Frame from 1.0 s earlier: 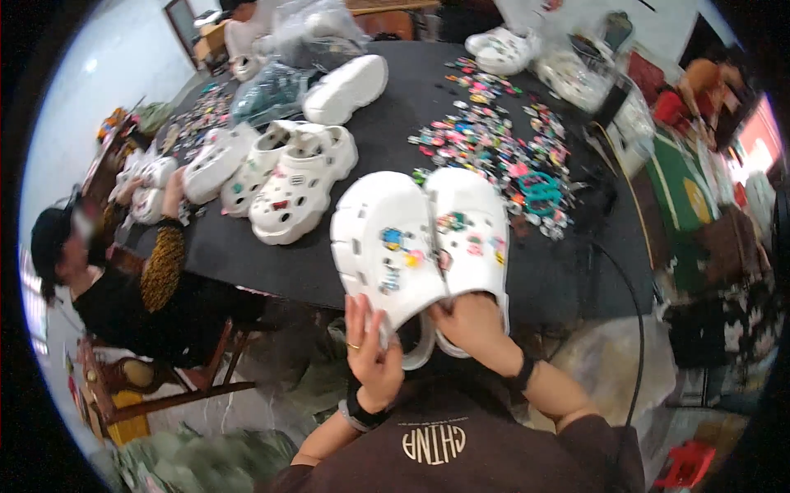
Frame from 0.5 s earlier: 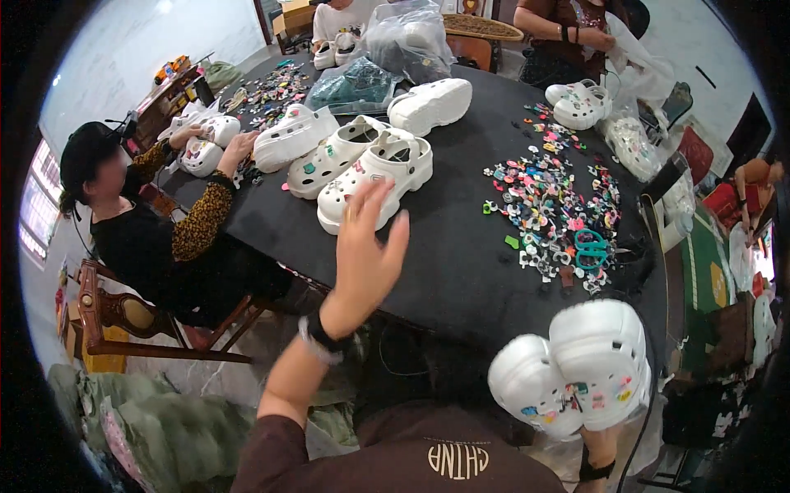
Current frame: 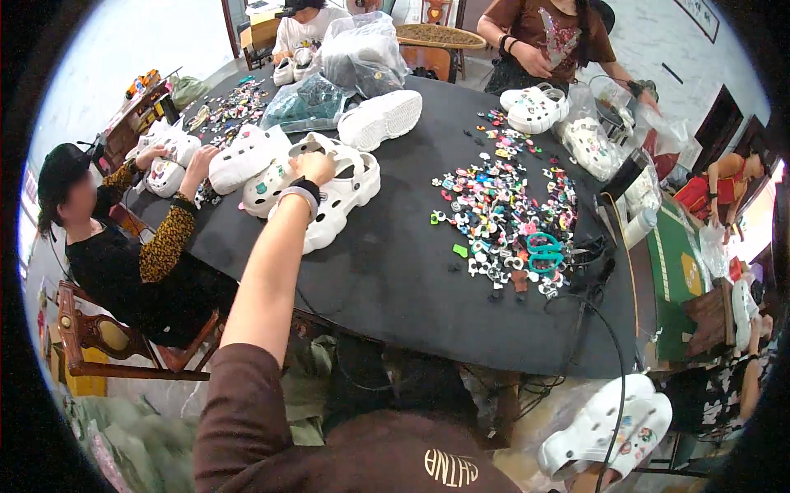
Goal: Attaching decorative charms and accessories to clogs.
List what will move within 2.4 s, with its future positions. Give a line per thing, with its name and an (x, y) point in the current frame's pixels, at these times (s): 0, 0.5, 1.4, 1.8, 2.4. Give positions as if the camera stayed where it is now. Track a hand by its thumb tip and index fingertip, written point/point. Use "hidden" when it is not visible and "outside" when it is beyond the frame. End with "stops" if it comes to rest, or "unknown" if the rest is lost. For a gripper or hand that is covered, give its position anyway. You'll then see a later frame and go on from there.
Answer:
pair of white clogs with colorful cartoon charms: (607, 428) (679, 379) (649, 280) (640, 282) (640, 282)
pair of white platform clogs with charms and wavy straps: (315, 194) (324, 253) (348, 283) (347, 279) (354, 284)
left hand: (327, 164)/(318, 161) (298, 231)/(306, 225) (342, 304)/(376, 287) (333, 295)/(336, 238) (332, 332)/(291, 302)
right hand: (596, 355)/(597, 344) (678, 407)/(675, 405) (675, 275)/(676, 273) (550, 375)/(542, 372) (406, 272)/(405, 238)

